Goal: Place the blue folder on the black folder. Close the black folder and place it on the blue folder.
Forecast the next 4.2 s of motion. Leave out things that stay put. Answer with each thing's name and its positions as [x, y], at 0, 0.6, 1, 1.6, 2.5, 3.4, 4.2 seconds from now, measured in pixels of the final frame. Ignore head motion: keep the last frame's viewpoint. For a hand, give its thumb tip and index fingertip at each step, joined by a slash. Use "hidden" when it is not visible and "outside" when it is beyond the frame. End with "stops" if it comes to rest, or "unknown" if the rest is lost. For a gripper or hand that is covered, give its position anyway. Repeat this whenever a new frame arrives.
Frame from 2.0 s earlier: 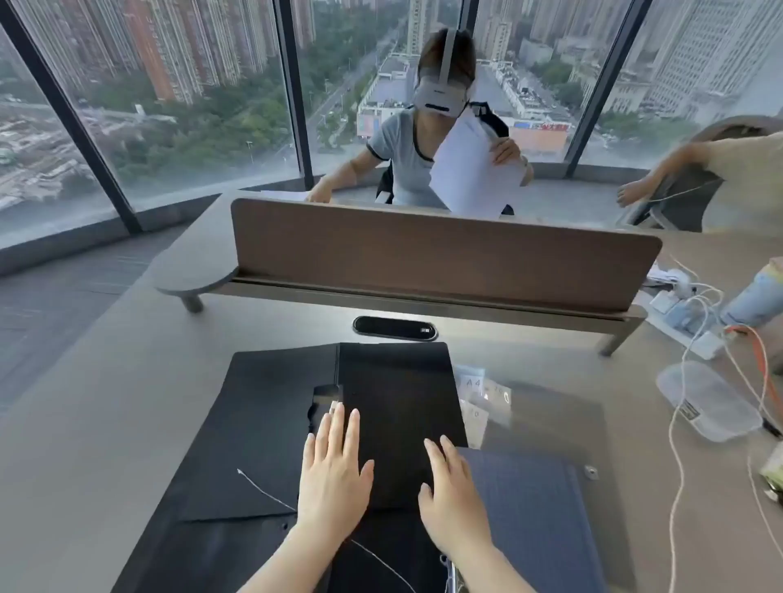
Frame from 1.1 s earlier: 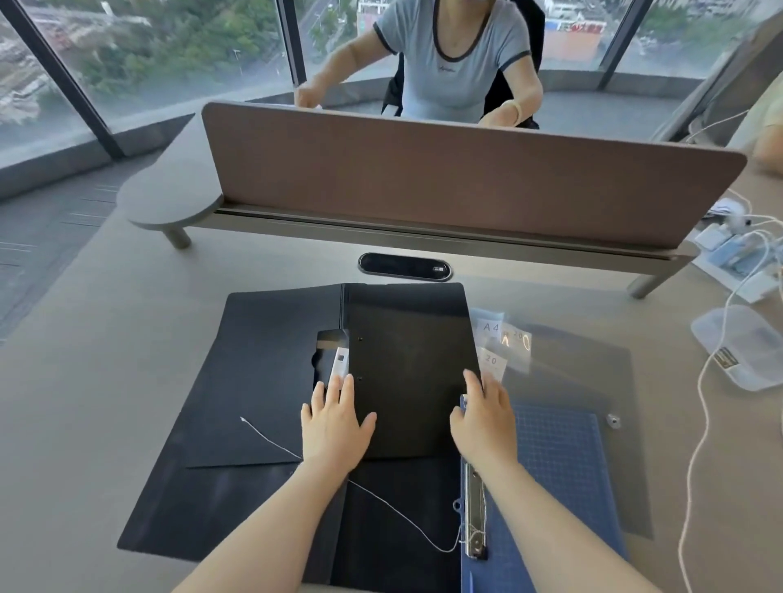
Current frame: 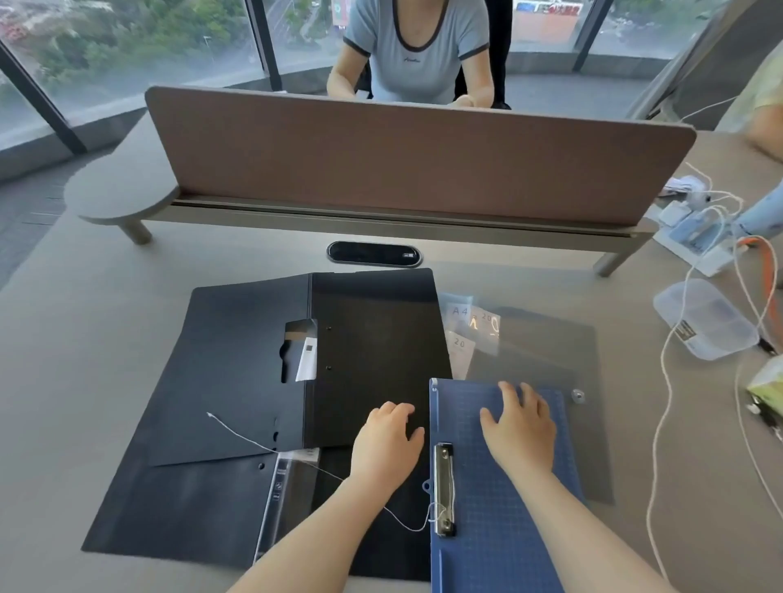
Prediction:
blue grid-pattern clip folder: [505, 483] [521, 501] [473, 465] [270, 454] [237, 451] [278, 435] [285, 434]
black folder with spine cutout: [324, 359] [324, 359] [324, 359] [324, 359] [334, 348] [429, 246] [402, 238]
left hand: [420, 423]/[411, 399] [443, 431]/[432, 424] [393, 383]/[392, 377] [197, 386]/[198, 379] [161, 394]/[167, 389] [181, 397]/[186, 391] [212, 407]/[213, 418]
right hand: [486, 407]/[504, 382] [528, 418]/[570, 404] [508, 376]/[530, 356] [435, 399]/[454, 379] [459, 363]/[463, 359] [615, 267]/[632, 262] [559, 276]/[563, 272]

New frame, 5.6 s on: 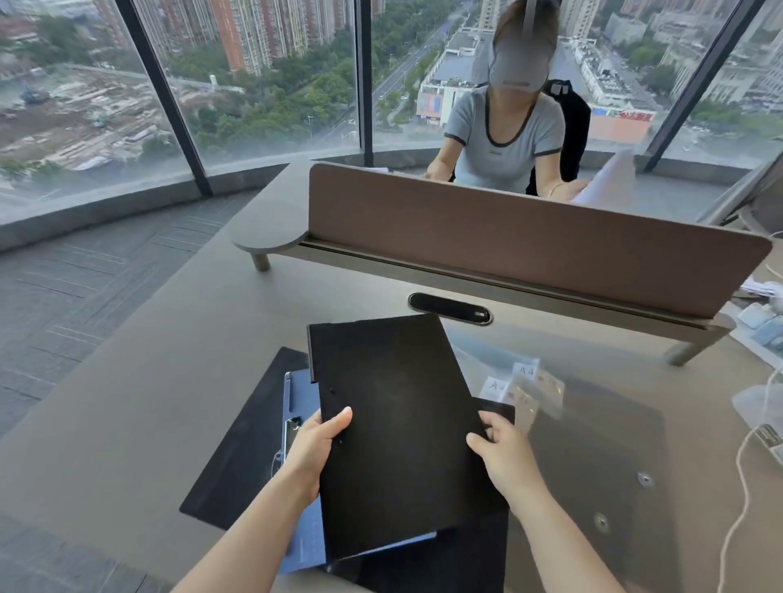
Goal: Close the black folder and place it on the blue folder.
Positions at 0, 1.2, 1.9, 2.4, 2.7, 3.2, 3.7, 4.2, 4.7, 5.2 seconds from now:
black folder with spine cutout: [398, 428] [347, 448] [401, 438] [403, 455] [379, 451] [376, 450] [368, 431] [344, 445] [341, 449] [319, 456]
black folder with gray spine label: [257, 471] [257, 471] [257, 471] [257, 471] [257, 471] [471, 494] [489, 446] [534, 411] [571, 389] [623, 369]
left hand: [352, 413]/[358, 412] [288, 450]/[275, 443] [340, 433]/[335, 430] [338, 452]/[331, 442] [318, 447]/[310, 436] [314, 444]/[303, 432] [302, 438]/[292, 424] [282, 453]/[281, 443] [272, 459]/[258, 452] [320, 404]/[304, 400]
right hand: [472, 440]/[465, 419] [413, 463]/[410, 458] [471, 462]/[472, 445] [468, 478]/[463, 466] [490, 470]/[499, 456] [507, 478]/[506, 485] [562, 399]/[552, 400] [620, 360]/[608, 357] [668, 321]/[654, 315] [712, 294]/[703, 278]

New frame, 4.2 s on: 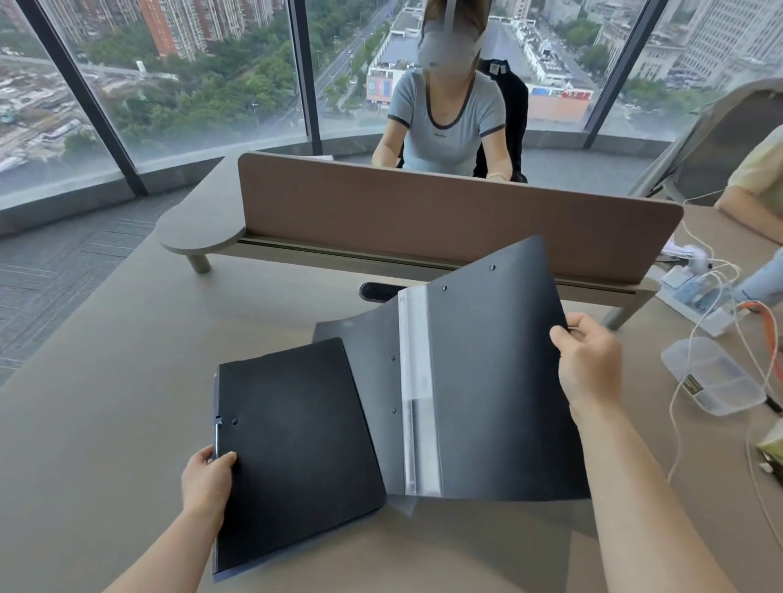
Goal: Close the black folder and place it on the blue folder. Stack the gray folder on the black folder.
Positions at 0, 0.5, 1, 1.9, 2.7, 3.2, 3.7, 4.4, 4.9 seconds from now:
black folder with spine cutout: [294, 446] [291, 450] [257, 464] [257, 464] [257, 464] hidden hidden hidden hidden
black folder with gray spine label: [471, 391] [495, 368] [530, 345] [374, 387] [290, 440] [277, 456] [272, 450] stops
left hand: [236, 461]/[235, 451] [226, 469]/[211, 463] [271, 407]/[255, 404] [311, 368]/[320, 357] [245, 414]/[243, 418] [229, 432]/[212, 435] [231, 434]/[204, 409] [424, 424]/[412, 394] [450, 447]/[430, 400]
right hand: [556, 332]/[544, 330] [592, 290]/[580, 286] [625, 262]/[614, 247] [443, 332]/[433, 329] [349, 421]/[352, 405] [333, 439]/[343, 426] [343, 428]/[358, 416] [482, 391]/[491, 361] [491, 382]/[492, 358]

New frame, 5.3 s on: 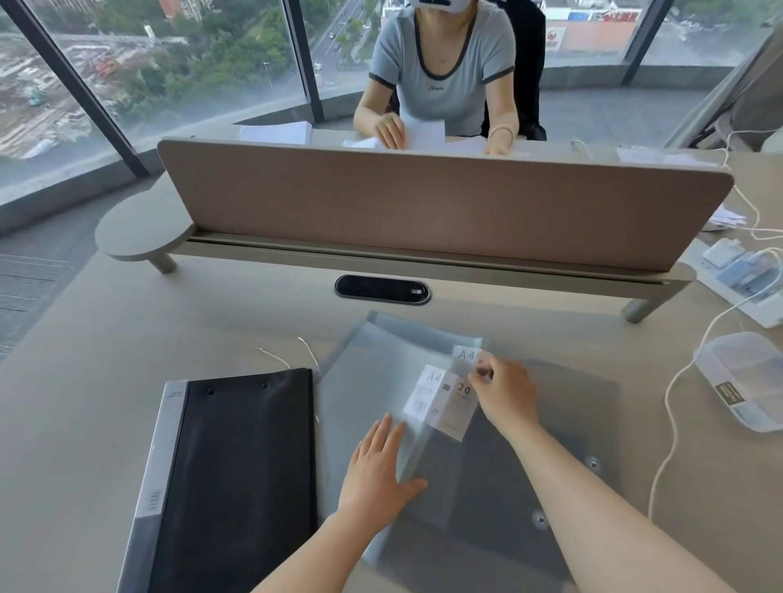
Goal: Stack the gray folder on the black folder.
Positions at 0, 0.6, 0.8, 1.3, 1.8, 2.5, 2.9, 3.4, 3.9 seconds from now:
translucent gray string-tie folder: [418, 452] [403, 461] [385, 470] [340, 425] [348, 432] [333, 496] [333, 493] stops
left hand: [424, 474]/[401, 414] [406, 425]/[393, 359] [380, 410]/[380, 361] [283, 367]/[293, 351] [270, 371]/[282, 362] [279, 448]/[272, 442] [333, 496]/[330, 437] [359, 519]/[361, 449] [358, 518]/[360, 451]
right hand: [474, 373]/[475, 373] [423, 319]/[430, 338] [389, 292]/[399, 315] [454, 301]/[495, 255] [417, 411]/[410, 412] [399, 481]/[414, 499] [395, 485]/[414, 510] [419, 488]/[420, 494] [366, 461]/[368, 471]

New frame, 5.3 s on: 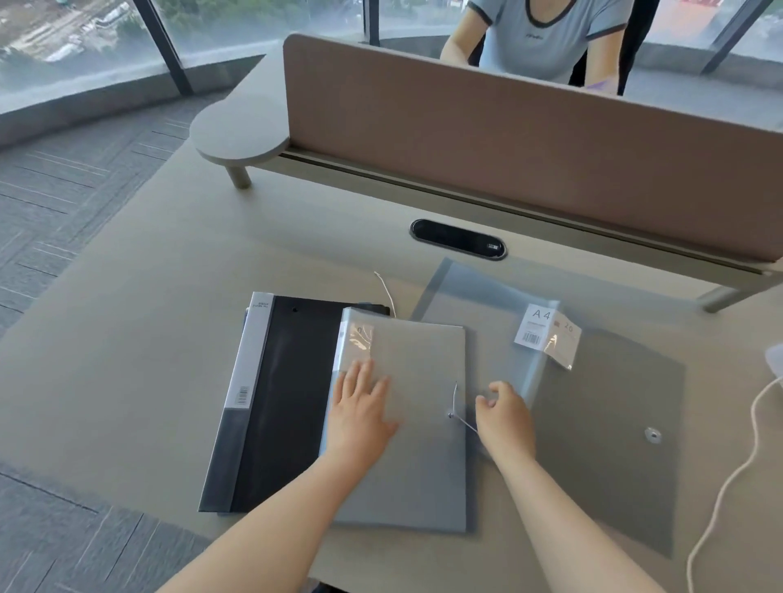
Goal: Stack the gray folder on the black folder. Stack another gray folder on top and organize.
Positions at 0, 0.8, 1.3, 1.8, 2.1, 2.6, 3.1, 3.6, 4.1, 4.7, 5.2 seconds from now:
translucent gray string-tie folder: [398, 418] [338, 410] [327, 406] [300, 400] stops
translucent gray string-tie folder: [538, 391] [538, 391] [538, 391] [538, 391] [538, 391] [532, 390] [538, 374] [565, 362] [506, 302] [421, 370] [397, 410]
left hand: [399, 416]/[387, 370] [291, 361]/[277, 362] [289, 370]/[274, 346] [491, 376]/[481, 345] [517, 394]/[503, 347] [516, 398]/[502, 349] [556, 367]/[523, 318] [575, 347]/[580, 313] [476, 258]/[478, 265] [369, 309]/[367, 318] [354, 373]/[341, 341]
right hand: [485, 397]/[489, 389] [457, 416]/[448, 411] [512, 393]/[501, 389] [562, 341]/[555, 321] [561, 326]/[571, 303] [560, 318]/[566, 301] [579, 283]/[588, 289] [599, 235]/[612, 245] [575, 275]/[597, 246] [491, 365]/[493, 374] [459, 418]/[467, 434]

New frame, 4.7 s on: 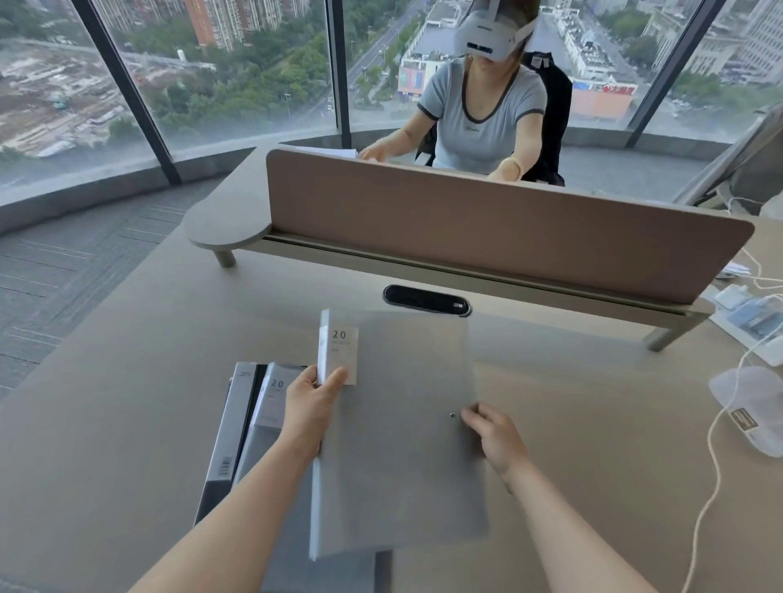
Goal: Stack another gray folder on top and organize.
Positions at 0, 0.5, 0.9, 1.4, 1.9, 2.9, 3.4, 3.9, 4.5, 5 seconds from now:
translucent gray string-tie folder: [398, 428] [378, 472] [378, 471] [378, 471] [378, 471] [378, 471] [378, 471] [377, 475] [314, 479] [310, 479]
left hand: [345, 373]/[343, 381] [334, 437]/[322, 406] [401, 496]/[405, 447] [402, 495]/[408, 444] [400, 495]/[407, 446] [401, 499]/[405, 447] [339, 454]/[309, 427] [330, 440]/[316, 436] [252, 455]/[245, 453] [263, 447]/[250, 465]
right hand: [461, 417]/[463, 425] [438, 474]/[447, 489] [436, 475]/[459, 493] [457, 459]/[455, 468] [418, 467]/[420, 474] [428, 439]/[431, 450] [467, 479]/[463, 488] [450, 482]/[449, 488] [389, 486]/[390, 490] [380, 492]/[387, 486]

